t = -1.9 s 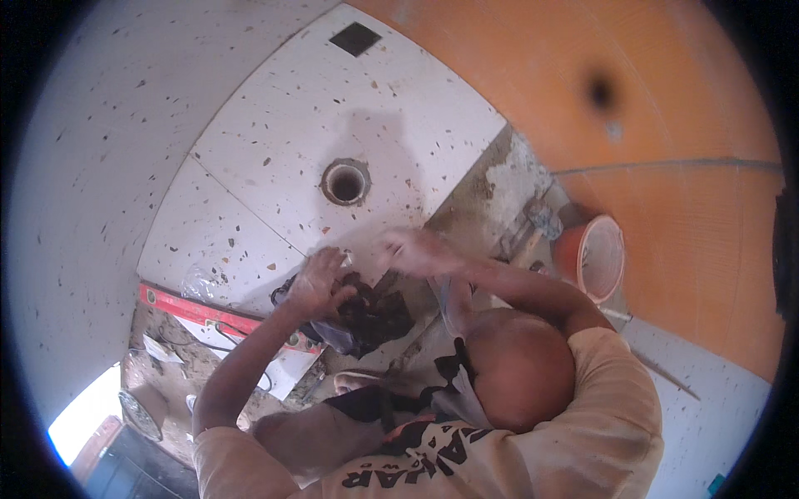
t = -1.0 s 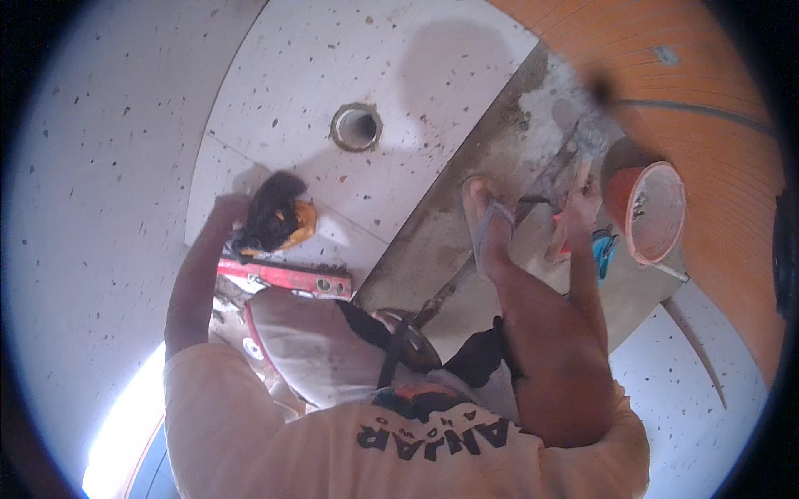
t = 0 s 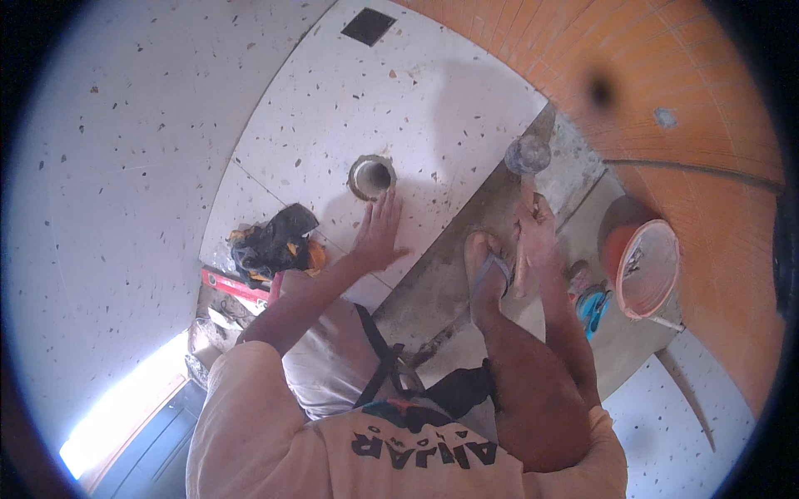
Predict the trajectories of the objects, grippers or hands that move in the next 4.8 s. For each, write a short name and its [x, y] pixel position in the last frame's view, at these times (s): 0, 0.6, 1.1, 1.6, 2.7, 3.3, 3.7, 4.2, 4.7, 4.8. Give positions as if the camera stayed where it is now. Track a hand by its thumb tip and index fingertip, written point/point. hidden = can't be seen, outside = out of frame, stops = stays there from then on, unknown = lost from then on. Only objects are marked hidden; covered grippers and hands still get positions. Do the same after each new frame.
black and orange rag: [275, 245] [275, 245] [275, 245] [275, 245] [275, 245] [275, 245] [275, 245] [263, 243] [253, 205] [257, 198]
rubber mallet with wooden handle: [527, 185] [467, 43] [431, 21] [437, 37] [485, 92] [501, 137] [489, 141] [541, 208] [552, 224] [550, 227]
left hand: [410, 246]/[400, 192] [417, 98]/[383, 63] unknown
right hand: [520, 204]/[522, 204] [477, 70]/[486, 63] [437, 47]/[452, 42] [446, 61]/[460, 59] [483, 122]/[496, 117] [498, 163]/[510, 158] [488, 166]/[499, 161] [535, 228]/[541, 220] [547, 244]/[552, 242] [547, 246]/[552, 243]

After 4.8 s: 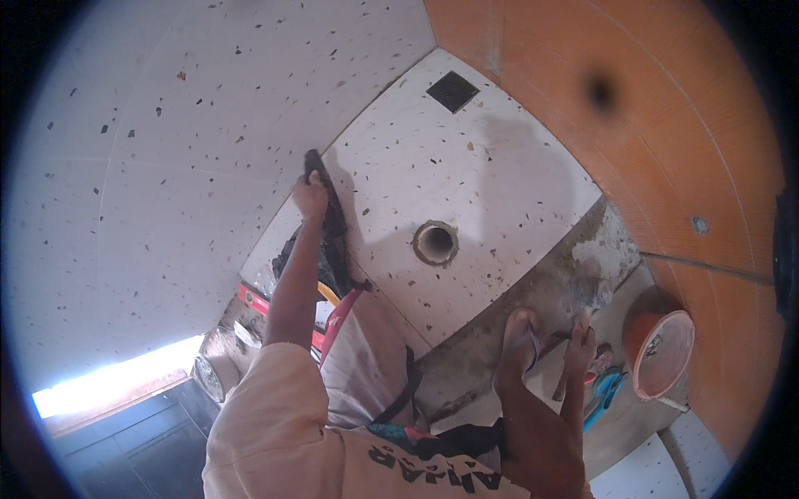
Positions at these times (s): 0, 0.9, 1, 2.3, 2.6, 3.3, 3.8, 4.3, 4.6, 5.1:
black and orange rag: [325, 237] [326, 236] [325, 235] [321, 236] [325, 241] [330, 252] [329, 258] [337, 266] stops
rubber mallet with wooden handle: [584, 311] [589, 321] [589, 320] [591, 320] [591, 322] [586, 322] [580, 324] [572, 323] [571, 324] [570, 353]
left hand: [317, 174]/[312, 177] [357, 158]/[346, 152] [354, 166]/[341, 162] [353, 147]/[343, 136] [342, 158]/[335, 144] [303, 203]/[300, 202] [318, 218]/[301, 215] [351, 247]/[315, 226] [345, 242]/[313, 225] [349, 235]/[319, 218]
right hand: [579, 327]/[583, 325] [581, 337]/[588, 331] [580, 336]/[588, 331] [575, 332]/[587, 328] [575, 334]/[585, 327] [571, 333]/[579, 324] [565, 334]/[578, 324] [562, 330]/[574, 324] [562, 334]/[573, 331] [558, 369]/[570, 366]

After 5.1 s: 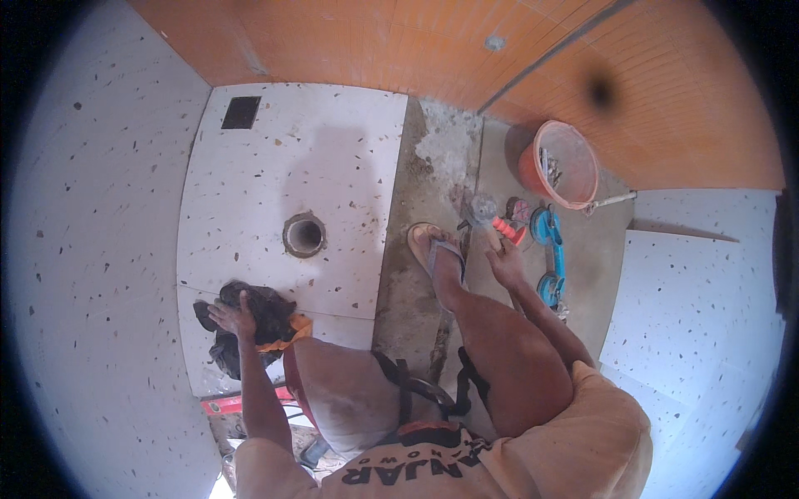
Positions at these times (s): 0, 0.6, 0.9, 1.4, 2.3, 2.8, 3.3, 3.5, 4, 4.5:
black and orange rag: [252, 324] [248, 333] [254, 332] [262, 327] [294, 323] stops
rubber mallet with wooden handle: [489, 232] [518, 269] [521, 282] hidden hidden hidden hidden hidden hidden hidden
left hand: [244, 292]/[213, 298] [242, 285]/[213, 293] [241, 284]/[215, 292] [237, 301]/[210, 297] [243, 334]/[225, 331] [247, 325]/[230, 320] [247, 332]/[231, 327] [247, 333]/[231, 328] [249, 327]/[232, 321] [253, 327]/[241, 321]
right hand: [489, 249]/[498, 240] [531, 319]/[539, 318] [531, 329]/[539, 327] [517, 258]/[521, 252] [471, 134]/[469, 127] [470, 147]/[469, 146] [465, 164]/[466, 160] [464, 178]/[467, 173] [480, 217]/[484, 200] [504, 218]/[509, 208]

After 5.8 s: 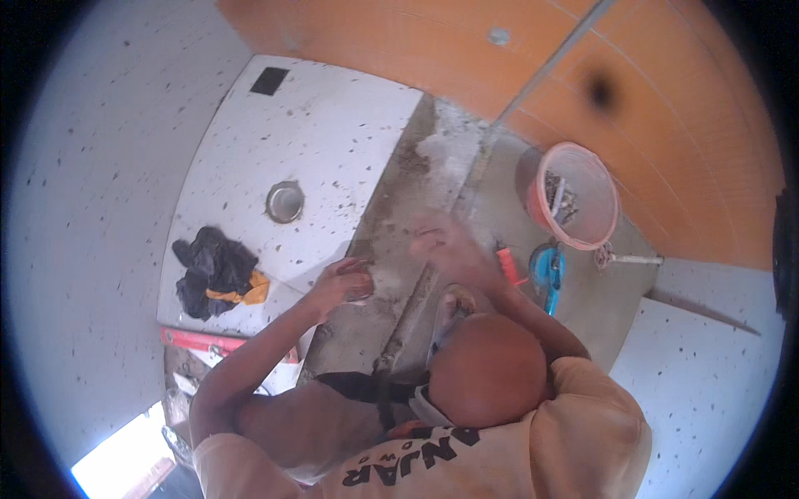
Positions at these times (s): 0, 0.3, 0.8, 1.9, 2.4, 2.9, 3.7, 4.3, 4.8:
orange plastic bucket: [573, 196] [580, 199] [594, 215] [612, 221] stops
tape measure with strap: [356, 284] [355, 276] [361, 265] [439, 236] [521, 213] [546, 186] [569, 175] stops
left hand: [372, 278]/[376, 263] [358, 259]/[366, 255] [367, 244]/[377, 246] [423, 227]/[420, 228] [334, 153]/[337, 151] [350, 233]/[336, 196] stops
right hand: [403, 267]/[402, 236] [557, 226]/[538, 230] [594, 250]/[593, 246] [436, 252]/[433, 232] [514, 211]/[523, 209] [544, 182]/[553, 181] [561, 169]/[566, 170] [560, 167]/[564, 166] [558, 166]/[562, 164]

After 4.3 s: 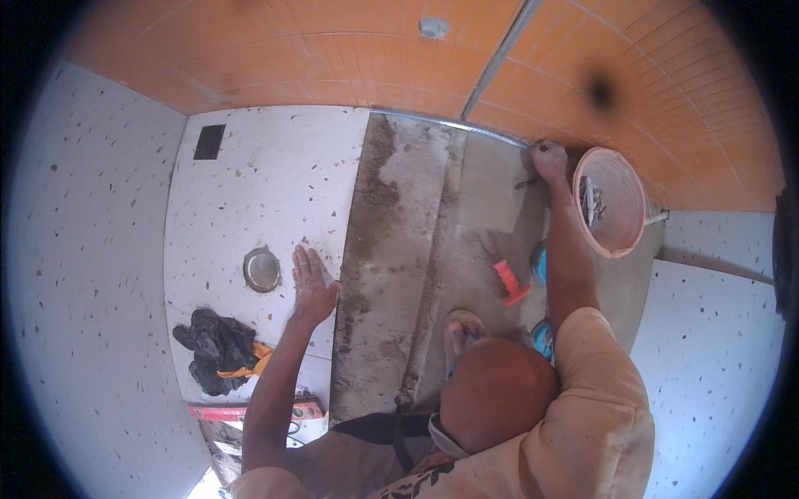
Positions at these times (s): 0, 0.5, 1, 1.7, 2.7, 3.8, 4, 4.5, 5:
tape measure with strap: [541, 150] [539, 149] [530, 149] [531, 149] [486, 241] [427, 288] stops
chisel with orange-red guard handle: [506, 276] [506, 276] [506, 276] [506, 276] [506, 276] [462, 163] [453, 158] [468, 157] [466, 154]
right hand: [533, 146]/[538, 142] [531, 146]/[536, 142] [528, 147]/[533, 142] [526, 147]/[531, 143] [472, 251]/[485, 232] [457, 147]/[451, 149] [448, 143]/[446, 148] [459, 145]/[454, 145] [455, 142]/[451, 140]

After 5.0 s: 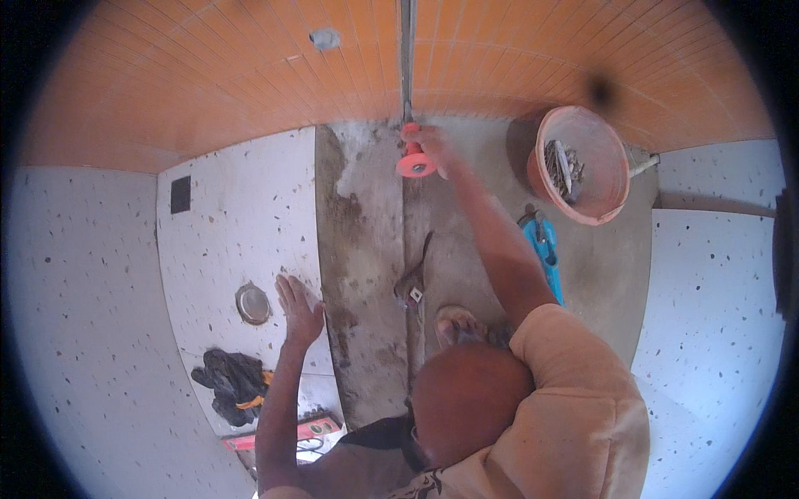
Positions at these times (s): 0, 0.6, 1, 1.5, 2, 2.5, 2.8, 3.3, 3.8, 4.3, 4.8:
chisel with orange-red guard handle: [413, 148] [401, 157] [410, 159] [412, 130] [412, 161] [411, 152] [402, 154] [397, 160] [392, 227] [363, 202] [403, 185]
right hand: [402, 137]/[401, 136] [401, 142]/[397, 144] [406, 138]/[403, 142] [408, 114]/[405, 112] [405, 144]/[404, 146] [404, 134]/[403, 138] [403, 134]/[401, 137] [397, 137]/[395, 145] [385, 212]/[382, 213] [381, 209]/[377, 194] [576, 330]/[576, 328]

